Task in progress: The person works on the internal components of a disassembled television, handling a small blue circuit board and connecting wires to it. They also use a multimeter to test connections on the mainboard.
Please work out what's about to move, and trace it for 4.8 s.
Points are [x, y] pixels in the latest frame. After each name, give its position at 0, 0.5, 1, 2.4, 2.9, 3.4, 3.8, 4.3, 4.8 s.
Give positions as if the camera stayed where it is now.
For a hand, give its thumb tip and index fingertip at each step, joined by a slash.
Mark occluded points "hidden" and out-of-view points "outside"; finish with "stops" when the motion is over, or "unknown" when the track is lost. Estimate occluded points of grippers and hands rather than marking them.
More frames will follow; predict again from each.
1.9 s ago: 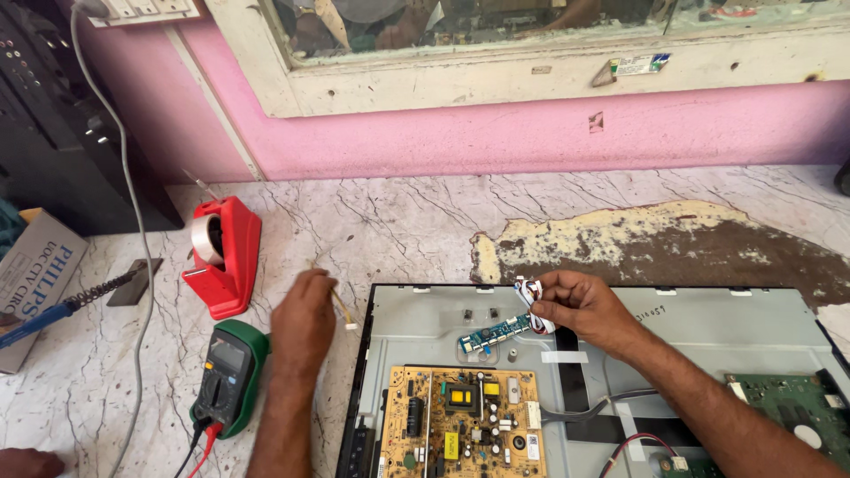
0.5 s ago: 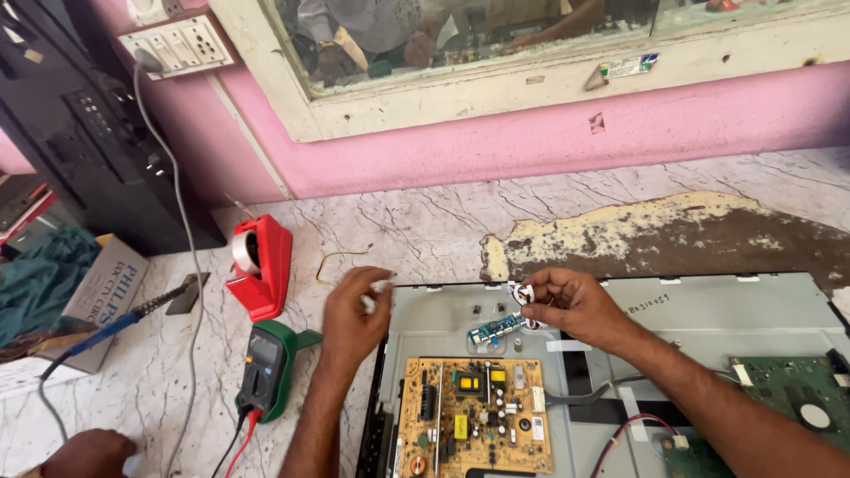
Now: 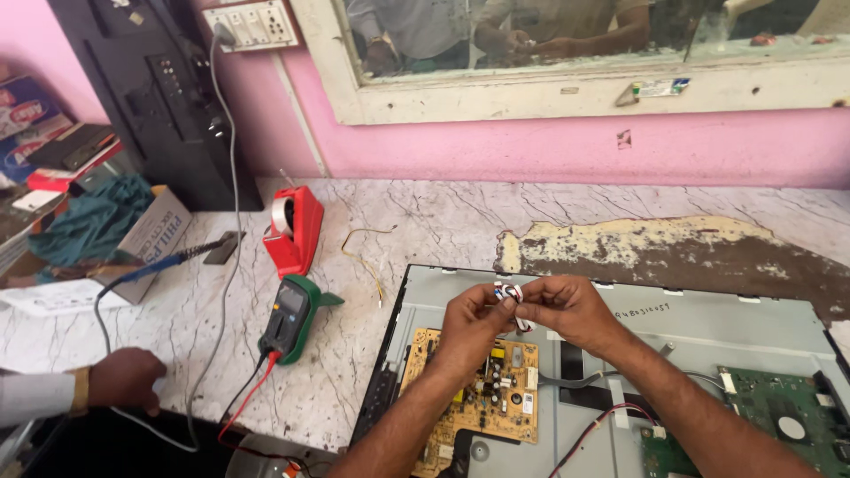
small blue circuit board: hidden hidden hidden [518, 318] [521, 314] [523, 317] [521, 314] [502, 316] [483, 317]
folded white wire bundle: [513, 301] [500, 304] [505, 315] [507, 323] [511, 330] [506, 322] [499, 320] [502, 316] [502, 326]
left hand: [512, 300]/[515, 294] [496, 296]/[503, 296] [512, 320]/[517, 305] [504, 334]/[510, 315] [507, 333]/[517, 328] [500, 321]/[514, 317] [515, 321]/[517, 327] [488, 300]/[519, 327] [489, 300]/[518, 318]
right hand: [523, 310]/[514, 300] [514, 323]/[508, 307] [514, 323]/[517, 311] [535, 302]/[531, 312] [551, 281]/[543, 287] [550, 300]/[546, 291] [532, 301]/[529, 309] [518, 331]/[514, 313] [514, 331]/[507, 314]

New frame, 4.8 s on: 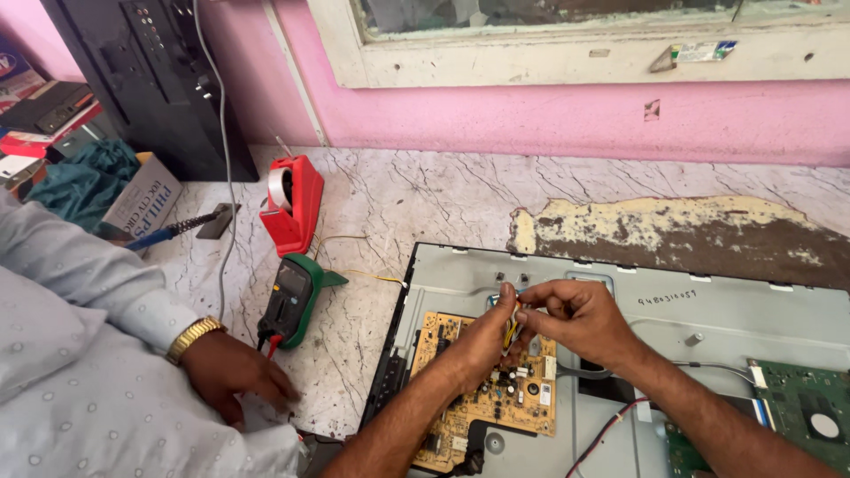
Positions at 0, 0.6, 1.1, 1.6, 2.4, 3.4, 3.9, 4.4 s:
small blue circuit board: [494, 301] [494, 302] [510, 299] [527, 297] [521, 293] [520, 297] [522, 298] [535, 295]
folded white wire bundle: [514, 311] [515, 307] [520, 315] [510, 311] [480, 311] [495, 299] [477, 290] [467, 284]
looped yellow and red connector cable: [509, 329] [511, 329] [522, 325] [515, 326] [513, 303] [560, 315] [539, 305] [511, 296]
left hand: [503, 284]/[529, 302] [501, 287]/[531, 296] [506, 290]/[527, 294] [496, 287]/[519, 304] [467, 272]/[480, 284] [527, 303]/[524, 293] [506, 288]/[502, 288] [489, 274]/[490, 272]
right hand: [528, 317]/[520, 299] [526, 319]/[519, 302] [531, 320]/[530, 313] [537, 320]/[539, 315] [563, 305]/[570, 305] [571, 269]/[558, 278] [569, 268]/[558, 280] [564, 273]/[562, 280]

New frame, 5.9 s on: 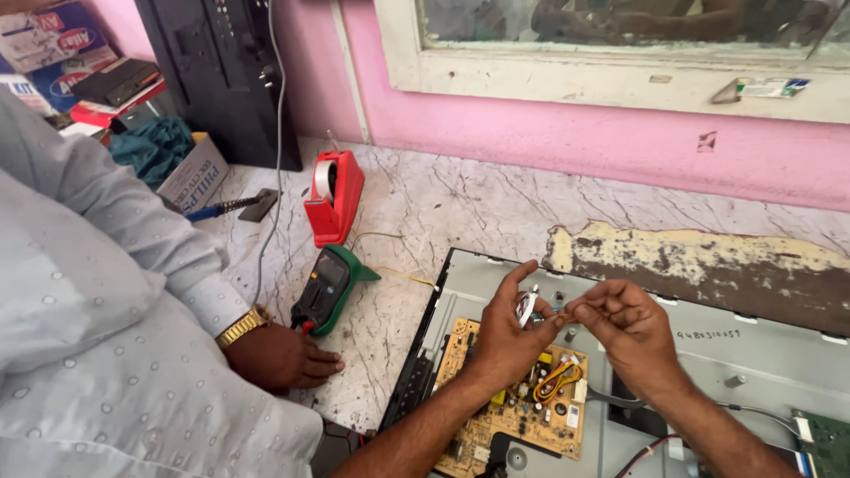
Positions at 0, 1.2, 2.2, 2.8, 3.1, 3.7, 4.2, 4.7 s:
small blue circuit board: [542, 317] [556, 310] [560, 309] [562, 306] [563, 305] [582, 310] [574, 306] [561, 306]
folded white wire bundle: [526, 308] [545, 333] [559, 342] [569, 329] [553, 300] [555, 304] [551, 297] [549, 293]
left hand: [561, 323]/[535, 264] [525, 290]/[539, 273] [556, 311]/[538, 282] [558, 324]/[562, 276] [538, 298]/[532, 262] [539, 303]/[529, 286] [539, 307]/[509, 279] [534, 306]/[500, 276]
right hand: [584, 309]/[584, 297] [567, 362]/[562, 299] [564, 354]/[551, 332] [566, 346]/[560, 316] [564, 347]/[557, 298] [569, 361]/[534, 352] [545, 350]/[550, 310] [552, 348]/[551, 306]

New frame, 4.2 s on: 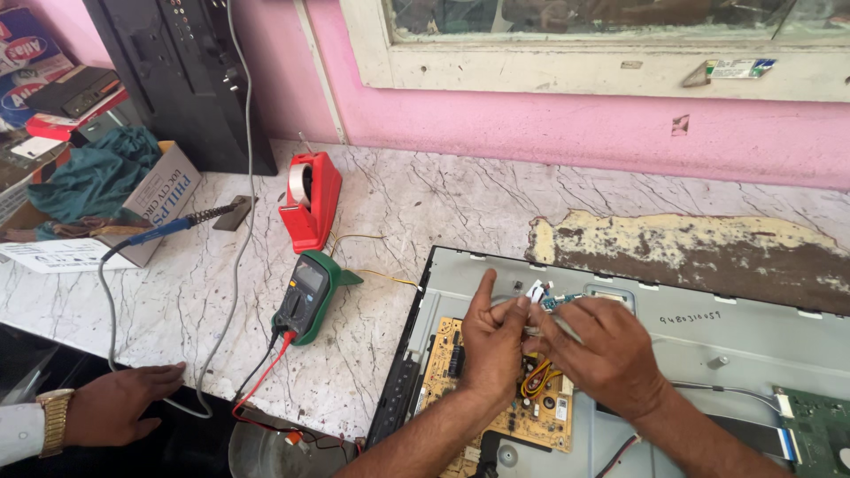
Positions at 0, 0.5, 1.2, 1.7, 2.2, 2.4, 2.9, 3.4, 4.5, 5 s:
small blue circuit board: [559, 301] [546, 302] [578, 304] [575, 302] [571, 301] [570, 300] hidden hidden [522, 315] [524, 308]
folded white wire bundle: [535, 292] [533, 289] [531, 286] [555, 319] [557, 333] [554, 343] [544, 328] [547, 327] [557, 319] [545, 313]
left hand: [523, 303]/[492, 275] [518, 302]/[483, 273] [479, 298]/[523, 317] [545, 315]/[547, 263] [541, 332]/[564, 287] [549, 348]/[564, 291] [541, 335]/[538, 279] [524, 325]/[533, 313] [543, 322]/[544, 312] [537, 315]/[540, 307]
right hand: [532, 349]/[535, 309] [538, 347]/[536, 304] [547, 329]/[539, 308] [559, 322]/[545, 312] [567, 306]/[545, 314] [558, 317]/[549, 323] [556, 339]/[547, 309] [540, 338]/[539, 323] [552, 331]/[554, 310] [557, 322]/[551, 313]

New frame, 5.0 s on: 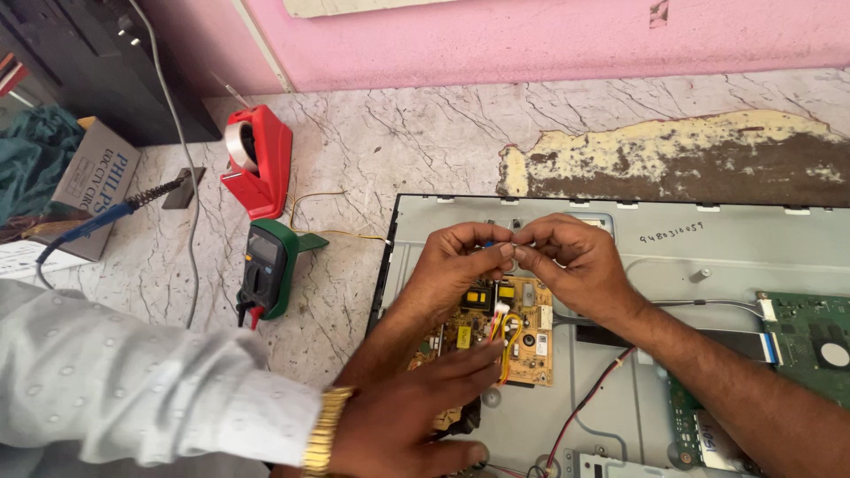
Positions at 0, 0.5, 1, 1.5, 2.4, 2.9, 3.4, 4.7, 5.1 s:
small blue circuit board: [491, 244] [508, 247] [502, 258] [500, 253] [497, 258] [516, 264] [518, 245] [523, 233] [523, 231]
folded white wire bundle: [513, 246] [495, 259] [456, 243] hidden hidden [330, 283] stops
looped yellow and red connector cable: [506, 339] [506, 339] [506, 339] [506, 339] [399, 315] [496, 230] [546, 175] [594, 175] [553, 196]
left hand: [503, 250]/[506, 241] [484, 226]/[500, 215] [447, 256]/[449, 233] [362, 315]/[364, 311] [398, 305]/[410, 298] [531, 240]/[516, 239] [503, 183]/[494, 184] [509, 240]/[503, 218] [512, 247]/[514, 229]
right hand: [524, 255]/[517, 245] [529, 257]/[523, 245] [511, 279]/[509, 231] [511, 279]/[505, 249] [513, 280]/[501, 255] [534, 258]/[520, 243] [588, 194]/[579, 199] [574, 197]/[568, 190] [551, 213]/[545, 206]

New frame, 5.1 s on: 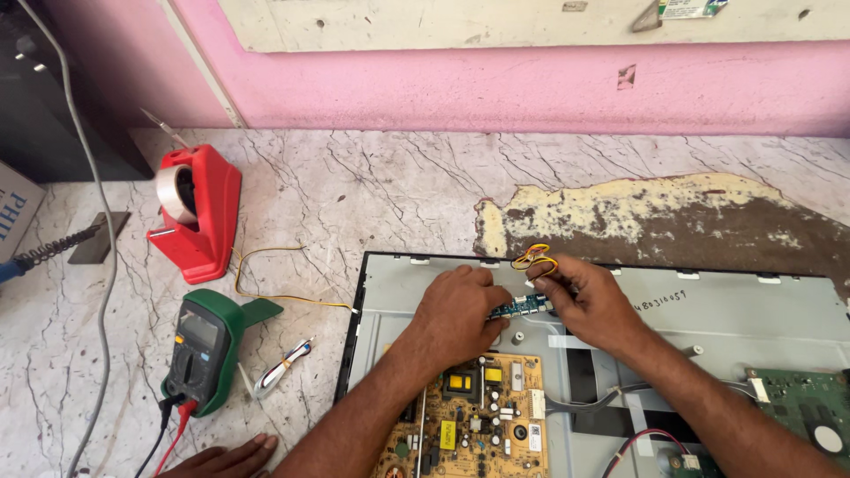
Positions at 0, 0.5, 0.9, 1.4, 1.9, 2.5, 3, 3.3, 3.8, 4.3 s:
small blue circuit board: [513, 307] [518, 313] [521, 315] [524, 315] stops
looped yellow and red connector cable: [535, 260] [530, 269] [525, 271] [523, 277] [517, 280] [515, 280] [518, 276] [520, 271] [520, 269] [515, 274]
right hand: [541, 285]/[533, 277] [538, 299]/[525, 286] [536, 301]/[529, 286] [541, 304]/[529, 285] [540, 307]/[526, 287] [539, 307]/[525, 287] [538, 305]/[533, 277] [541, 293]/[528, 285] [534, 300]/[533, 306] [532, 304]/[534, 300]

